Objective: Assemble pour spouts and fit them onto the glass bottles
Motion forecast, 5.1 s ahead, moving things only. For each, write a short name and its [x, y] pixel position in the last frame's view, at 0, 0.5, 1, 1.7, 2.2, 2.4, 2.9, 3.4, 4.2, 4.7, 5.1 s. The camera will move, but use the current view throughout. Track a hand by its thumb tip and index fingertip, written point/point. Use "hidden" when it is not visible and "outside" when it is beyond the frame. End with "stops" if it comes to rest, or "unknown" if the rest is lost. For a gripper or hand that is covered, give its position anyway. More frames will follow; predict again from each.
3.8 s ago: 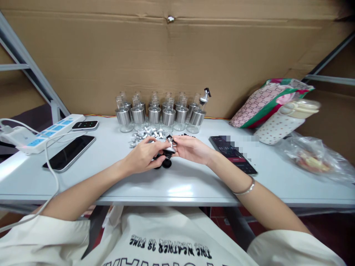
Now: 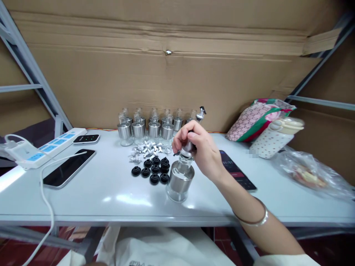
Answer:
glass bottle with steel sleeve: [180, 180] [180, 192] [187, 191] [188, 131] [179, 132] stops
silver and black pour spout: [187, 149] hidden [193, 174] [198, 108] [181, 113] stops
silver spout body: hidden hidden hidden hidden hidden hidden [169, 150] [167, 156] [166, 167] [167, 169] [170, 166]
small black spout cap: hidden hidden hidden hidden hidden hidden hidden hidden hidden [188, 165] [176, 158]
right hand: [187, 134]/[188, 140] [186, 141]/[186, 158] [191, 149]/[192, 162] [186, 113]/[193, 96] [178, 119]/[179, 107] [179, 124]/[178, 118] [171, 150]/[170, 152] [165, 164]/[166, 157] [186, 158]/[186, 158] [191, 167]/[190, 165] [178, 160]/[176, 156]

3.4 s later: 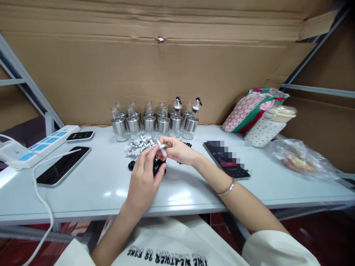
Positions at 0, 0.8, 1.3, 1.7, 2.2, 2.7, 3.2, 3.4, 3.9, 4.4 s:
silver spout body: [162, 149] [161, 160] [162, 161] [165, 158] [167, 159] [167, 159] [162, 158] [162, 158] [131, 154] [134, 133]
small black spout cap: hidden hidden [184, 157] [171, 149] [172, 152] [171, 151] [170, 148] [179, 173] [192, 165] [191, 155]
left hand: [161, 162]/[161, 147] [161, 165]/[166, 155] [159, 167]/[167, 157] [160, 169]/[165, 159] [160, 170]/[168, 159] [162, 170]/[168, 159] [160, 167]/[166, 156] [161, 166]/[166, 156] [133, 161]/[132, 151] [136, 137]/[137, 128]
right hand: [160, 157]/[162, 150] [181, 150]/[182, 150] [187, 158]/[186, 156] [173, 152]/[171, 148] [174, 150]/[165, 150] [172, 146]/[164, 152] [171, 147]/[170, 146] [169, 151]/[169, 150] [191, 169]/[192, 167] [194, 157]/[190, 158]

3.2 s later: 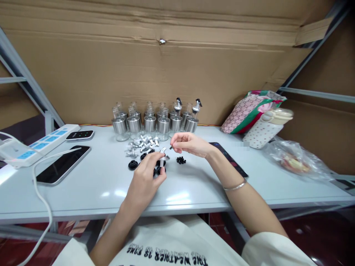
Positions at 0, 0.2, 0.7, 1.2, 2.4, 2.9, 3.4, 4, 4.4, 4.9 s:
glass bottle with steel sleeve: [176, 123] [176, 123] [176, 123] [176, 123] [176, 123] [176, 123] [176, 123] [176, 123] [175, 123] [179, 135]
silver and black pour spout: [178, 105] [178, 105] [178, 105] [178, 105] [178, 105] [178, 105] [178, 105] [178, 105] [182, 102] [183, 91]
silver spout body: [163, 157] [163, 158] [132, 153] [135, 133] [147, 141] [151, 142] hidden hidden hidden hidden
small black spout cap: [171, 148] [179, 173] [192, 165] [190, 155] [184, 154] [186, 158] hidden hidden hidden hidden
left hand: [160, 166]/[166, 156] [161, 166]/[166, 156] [134, 160]/[133, 151] [137, 136]/[138, 127] [145, 144]/[149, 137] [148, 146]/[154, 138] [170, 169]/[173, 157] [166, 163]/[170, 154] [162, 154]/[168, 145] [193, 144]/[187, 130]
right hand: [172, 147]/[171, 146] [170, 151]/[169, 150] [191, 169]/[192, 167] [194, 158]/[189, 159] [183, 157]/[185, 157] [188, 160]/[192, 159] [189, 160]/[187, 159] [182, 119]/[182, 115] [180, 99]/[177, 99] [162, 80]/[174, 90]

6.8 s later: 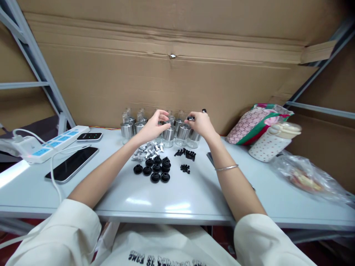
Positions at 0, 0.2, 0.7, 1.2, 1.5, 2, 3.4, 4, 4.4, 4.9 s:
silver and black pour spout: [191, 119] [189, 120] [179, 111] [163, 126] [167, 134] [162, 144] [177, 144] [176, 145] [185, 145] [185, 144]
black round spout stopper: hidden hidden hidden [161, 128] [165, 134] [160, 146] [177, 148] [177, 149] hidden hidden
left hand: [169, 125]/[168, 116] [169, 126]/[168, 118] [173, 129]/[174, 114] [165, 133]/[163, 134] [168, 142]/[161, 140] [158, 149]/[162, 145] [173, 137]/[171, 140] [171, 135]/[164, 140] [165, 150]/[163, 152] [176, 144]/[170, 152]
right hand: [185, 122]/[186, 120] [184, 123]/[185, 121] [176, 109]/[171, 102] [164, 121]/[161, 120] [167, 123]/[168, 135] [185, 147]/[190, 150] [175, 138]/[173, 144] [175, 136]/[175, 144] [180, 140]/[181, 145] [178, 149]/[177, 149]

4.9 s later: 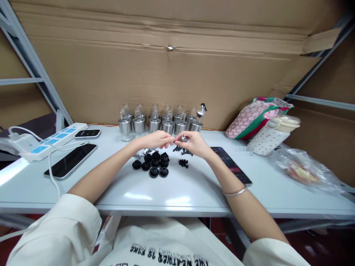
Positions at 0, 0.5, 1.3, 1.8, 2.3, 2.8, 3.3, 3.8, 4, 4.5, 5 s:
silver and black pour spout: [184, 139] [184, 149] [173, 139] [157, 136] [161, 135] [155, 137] [159, 148] [158, 154] [158, 153] [161, 143] [161, 145]
black round spout stopper: hidden hidden [172, 139] [153, 137] [156, 135] [150, 136] [140, 144] [140, 149] [140, 148] [141, 144] [140, 152]
left hand: [174, 139]/[169, 147] [168, 143]/[166, 143] [175, 143]/[167, 138] [153, 136]/[147, 139] [157, 135]/[151, 140] [151, 132]/[146, 141] [139, 145]/[137, 145] [140, 144]/[139, 148] [139, 145]/[138, 147] [144, 143]/[142, 145] [142, 155]/[143, 155]
right hand: [176, 144]/[176, 144] [181, 155]/[185, 158] [172, 136]/[179, 141] [159, 132]/[164, 138] [162, 132]/[168, 137] [157, 141]/[161, 143] [158, 153]/[159, 153] [156, 157]/[157, 158] [157, 158]/[157, 158] [162, 145]/[164, 145] [162, 145]/[162, 146]

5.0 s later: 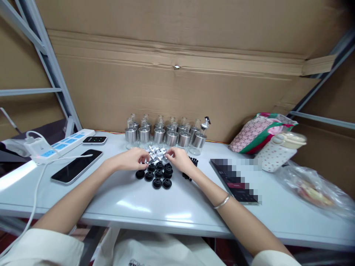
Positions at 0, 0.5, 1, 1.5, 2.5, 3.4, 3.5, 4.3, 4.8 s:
glass bottle with steel sleeve: [198, 142] [198, 142] [198, 142] [198, 142] [188, 146] [177, 166] [173, 168] [168, 161] [173, 152]
silver and black pour spout: [206, 123] [206, 123] [206, 123] [206, 123] [197, 126] [200, 132] [199, 133] [198, 131] [219, 122]
left hand: [146, 164]/[147, 164] [140, 161]/[148, 158] [142, 166]/[146, 167] [148, 162]/[148, 165] [199, 157]/[190, 137] [188, 176]/[193, 156] [182, 176]/[191, 159] [183, 170]/[184, 154] [183, 160]/[181, 147]
right hand: [166, 155]/[166, 156] [167, 155]/[167, 156] [171, 152]/[170, 152] [205, 127]/[211, 120] [190, 112]/[203, 121] [193, 108]/[209, 123] [189, 112]/[206, 124] [189, 107]/[204, 123] [213, 98]/[219, 121]

